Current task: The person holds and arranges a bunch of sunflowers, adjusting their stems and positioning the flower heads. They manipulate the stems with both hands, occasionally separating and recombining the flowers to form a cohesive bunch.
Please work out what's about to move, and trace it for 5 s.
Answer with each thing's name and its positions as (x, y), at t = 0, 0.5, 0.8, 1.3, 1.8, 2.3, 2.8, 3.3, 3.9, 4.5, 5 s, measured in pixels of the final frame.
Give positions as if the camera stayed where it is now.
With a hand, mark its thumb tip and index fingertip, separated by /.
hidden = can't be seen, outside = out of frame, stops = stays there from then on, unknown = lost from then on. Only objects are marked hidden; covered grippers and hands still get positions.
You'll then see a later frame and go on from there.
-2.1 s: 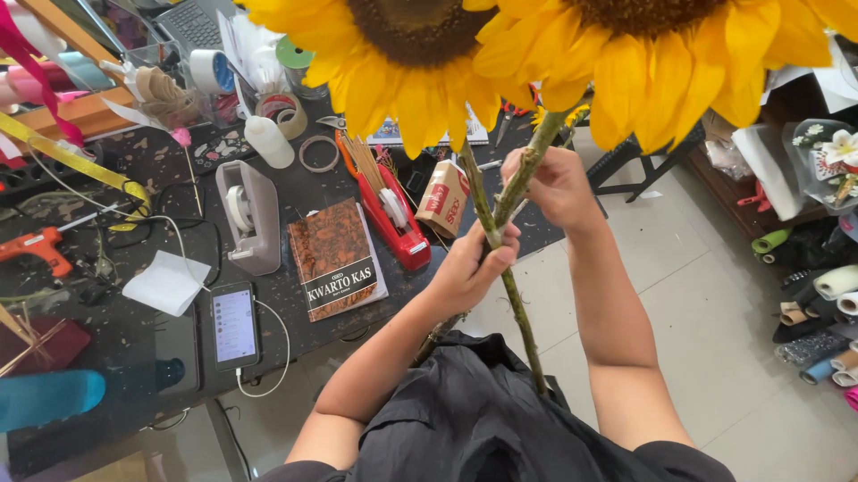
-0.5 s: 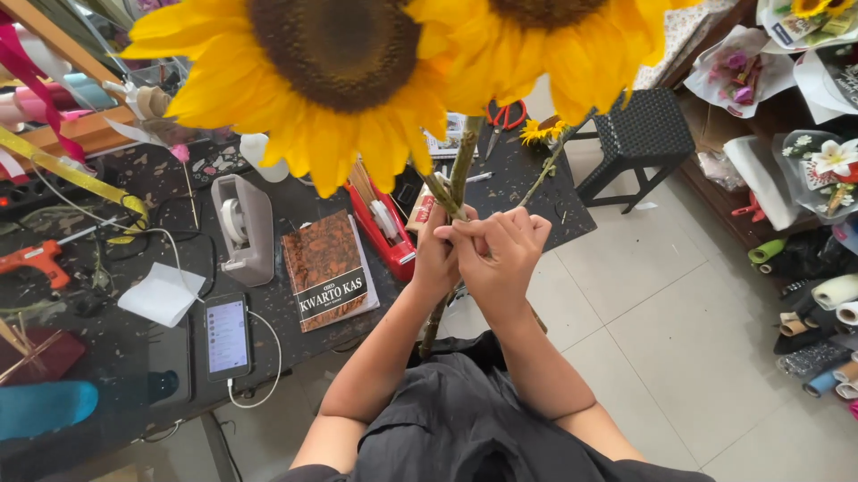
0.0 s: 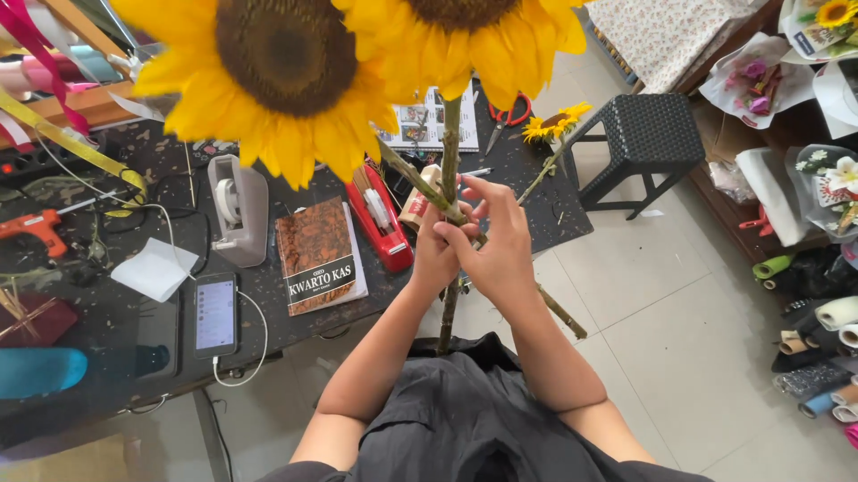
bunch of two sunflowers: (389, 67) (419, 82) (438, 95) (355, 147) (208, 205) (125, 233) (136, 215) (98, 226) (184, 218) (334, 284) (403, 290)
single long-stemmed sunflower: (552, 158) (552, 158) (552, 158) (552, 158) (552, 158) (552, 158) (550, 161) (545, 155) (658, 111) (770, 107) (661, 179)
left hand: (479, 224)/(467, 199) (500, 228)/(485, 211) (505, 230)/(483, 223) (425, 257)/(420, 250) (304, 295)/(306, 281) (267, 303)/(262, 286) (263, 306)/(270, 289) (252, 306)/(244, 284) (284, 317)/(242, 304) (420, 361)/(385, 315) (492, 361)/(468, 323)
right hand: (440, 224)/(472, 180) (459, 225)/(485, 178) (468, 226)/(489, 180) (414, 223)/(401, 197) (311, 241)/(300, 230) (507, 202)/(530, 195) (502, 210)/(526, 206) (506, 207)/(516, 200) (564, 224)/(584, 186) (668, 175)/(650, 143) (510, 276)/(499, 249)

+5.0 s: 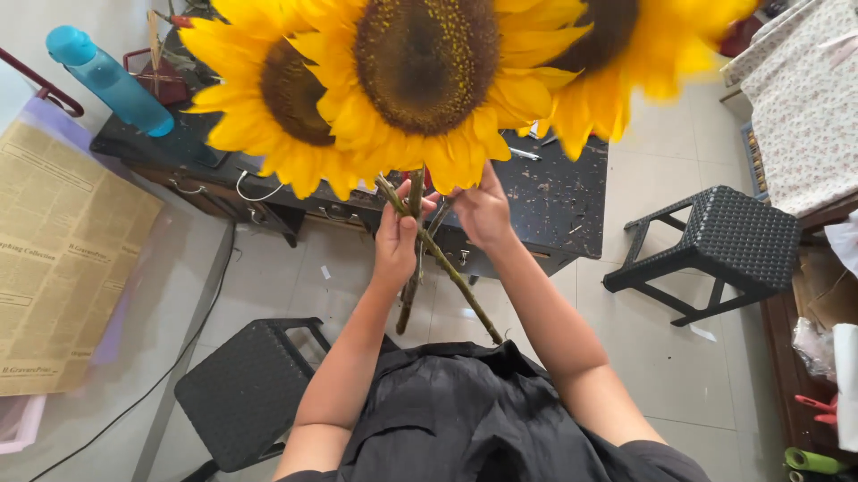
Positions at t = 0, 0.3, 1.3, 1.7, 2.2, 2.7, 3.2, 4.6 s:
bunch of two sunflowers: (369, 107) (357, 112) (393, 136) (390, 126) (380, 137) (400, 135) (385, 128) (284, 84)
single long-stemmed sunflower: (590, 74) (566, 99) (574, 100) (558, 107) (545, 122) (586, 113) (558, 128) (642, 185)
left hand: (407, 218)/(408, 180) (409, 222)/(408, 186) (425, 225)/(421, 186) (427, 227)/(421, 189) (423, 232)/(417, 199) (429, 238)/(423, 208) (429, 231)/(421, 203) (369, 168)/(352, 160)
right hand: (469, 179)/(471, 148) (463, 201)/(452, 201) (477, 181)/(469, 171) (452, 208)/(450, 205) (447, 219)/(444, 212) (455, 224)/(452, 218) (463, 235)/(462, 219) (586, 180)/(585, 177)

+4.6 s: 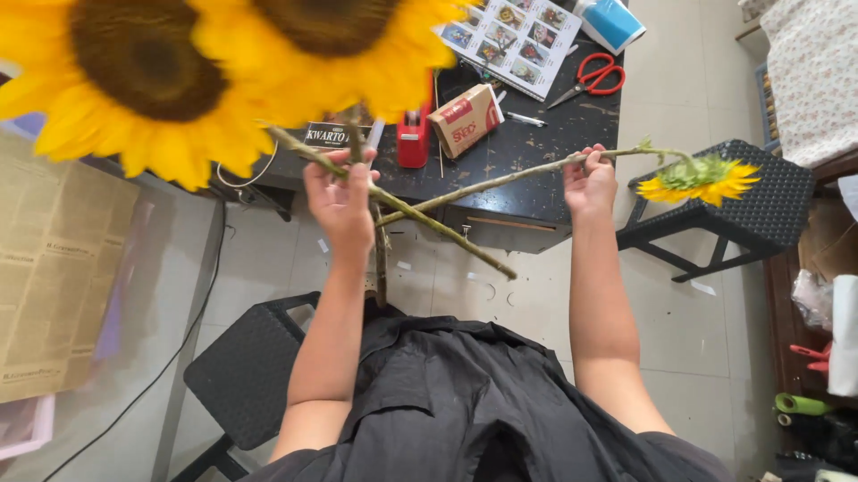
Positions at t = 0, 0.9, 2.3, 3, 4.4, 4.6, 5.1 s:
bunch of two sunflowers: (255, 74) (410, 9) (465, 75) (464, 74) (393, 35) (353, 20) (120, 2)
single long-stemmed sunflower: (664, 161) (555, 107) (572, 100) stops
left hand: (362, 165)/(343, 157) (391, 130)/(380, 117) (428, 159)/(413, 138) (435, 157)/(414, 120) (409, 138)/(409, 137) (383, 126)/(385, 130) (194, 113)/(205, 125)
right hand: (598, 151)/(597, 147) (546, 159)/(552, 152) (458, 136)/(455, 136) (478, 120)/(469, 125) (399, 59)/(402, 49) (412, 54)/(418, 31) (556, 142)/(571, 136)

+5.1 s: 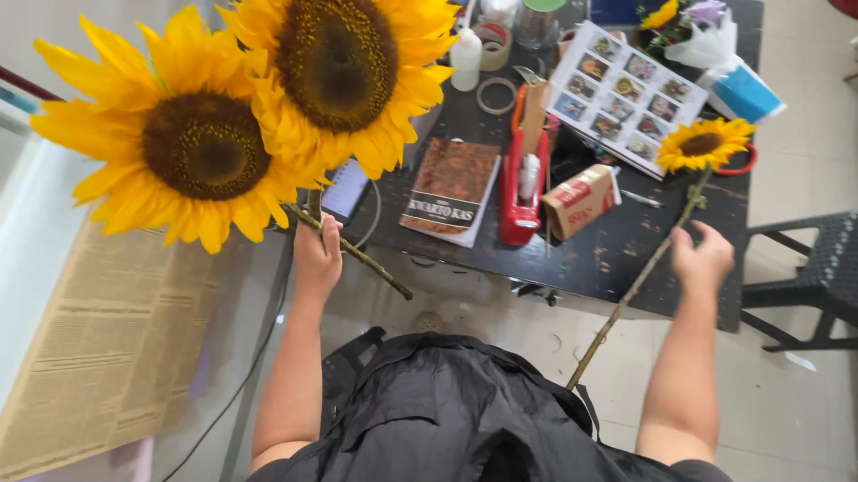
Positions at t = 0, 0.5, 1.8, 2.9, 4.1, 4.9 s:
bunch of two sunflowers: (275, 120) (263, 68) (492, 158) (464, 165) (408, 165) (287, 39)
single long-stemmed sunflower: (697, 187) (703, 187) outside (718, 211) (598, 215) (434, 136)
left hand: (328, 220)/(335, 227) (320, 183)/(329, 191) (508, 286)/(515, 275) (491, 280)/(501, 260) (436, 258)/(439, 252) (327, 166)/(341, 184)
right hand: (671, 232)/(689, 227) (659, 239)/(672, 240) (561, 252)/(553, 239) (496, 256)/(505, 240) (433, 253)/(440, 242) (354, 170)/(356, 150)

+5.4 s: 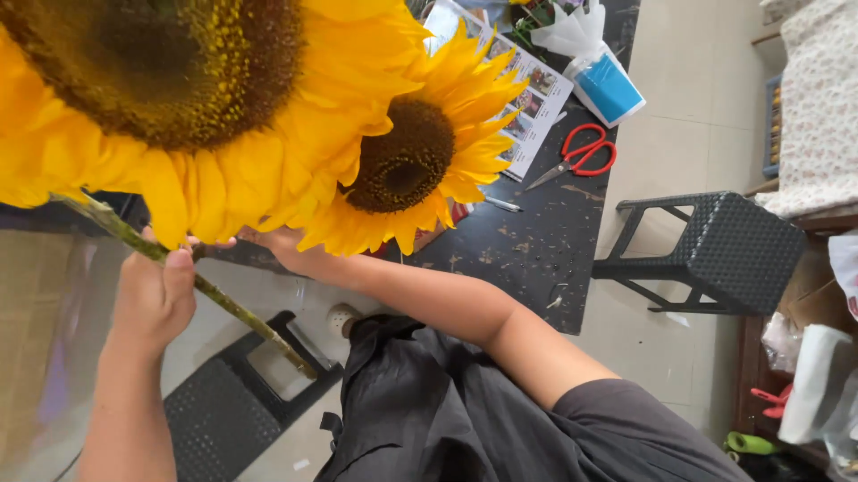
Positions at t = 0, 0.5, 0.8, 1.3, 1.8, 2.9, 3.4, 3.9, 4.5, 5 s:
bunch of two sunflowers: (161, 107) (190, 135) (152, 178) (121, 219) (140, 209) (473, 58) (527, 281) (511, 257) (496, 243) (507, 247)
single long-stemmed sunflower: (395, 167) (437, 168) (411, 208) (382, 223) (387, 191) (574, 132) (541, 376) (535, 353) (538, 326) (545, 336)
strip of clear tape: hidden hidden hidden hidden hidden hidden hidden (397, 190) (395, 269) (398, 277)
left hand: (177, 254)/(205, 258) (258, 280)/(274, 281) (241, 322)/(256, 321) (229, 348)/(241, 328) (238, 339)/(253, 325) (360, 211)/(347, 192) (411, 301)/(401, 292) (399, 296)/(400, 289) (389, 296)/(400, 291) (394, 296)/(396, 299)
right hand: (266, 216)/(255, 197) (273, 259)/(268, 267) (264, 292)/(249, 295) (247, 301)/(233, 310) (248, 294)/(239, 285) (428, 338)/(421, 330) (372, 213)/(379, 209) (390, 191)/(398, 192) (397, 342)/(395, 343) (400, 344)/(400, 347)

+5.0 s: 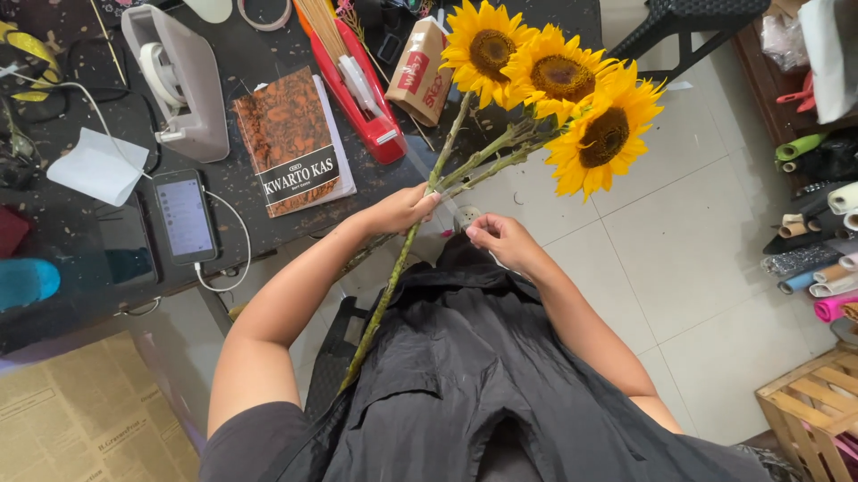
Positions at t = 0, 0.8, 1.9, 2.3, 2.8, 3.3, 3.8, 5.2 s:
bunch of two sunflowers: (509, 80) (537, 85) (552, 145) (549, 149) (531, 115) (543, 106) (547, 116) (548, 100)
single long-stemmed sunflower: (593, 138) (617, 151) (619, 214) (620, 212) (608, 173) (624, 172) (621, 185) (629, 167)
strip of clear tape: (429, 174) (420, 158) (427, 189) (419, 177) (432, 199) (429, 187) (422, 181) (425, 173)
left hand: (435, 197)/(437, 202) (450, 205)/(447, 206) (459, 238)/(448, 247) (458, 245)/(445, 254) (450, 226)/(444, 232) (453, 222)/(446, 231) (452, 225)/(445, 230) (461, 218)/(446, 235)
right hand: (469, 230)/(470, 234) (436, 178)/(435, 175) (464, 259)/(460, 256) (412, 188)/(427, 198) (464, 256)/(460, 249) (454, 225)/(454, 217) (443, 205)/(445, 195) (510, 171)/(451, 166)

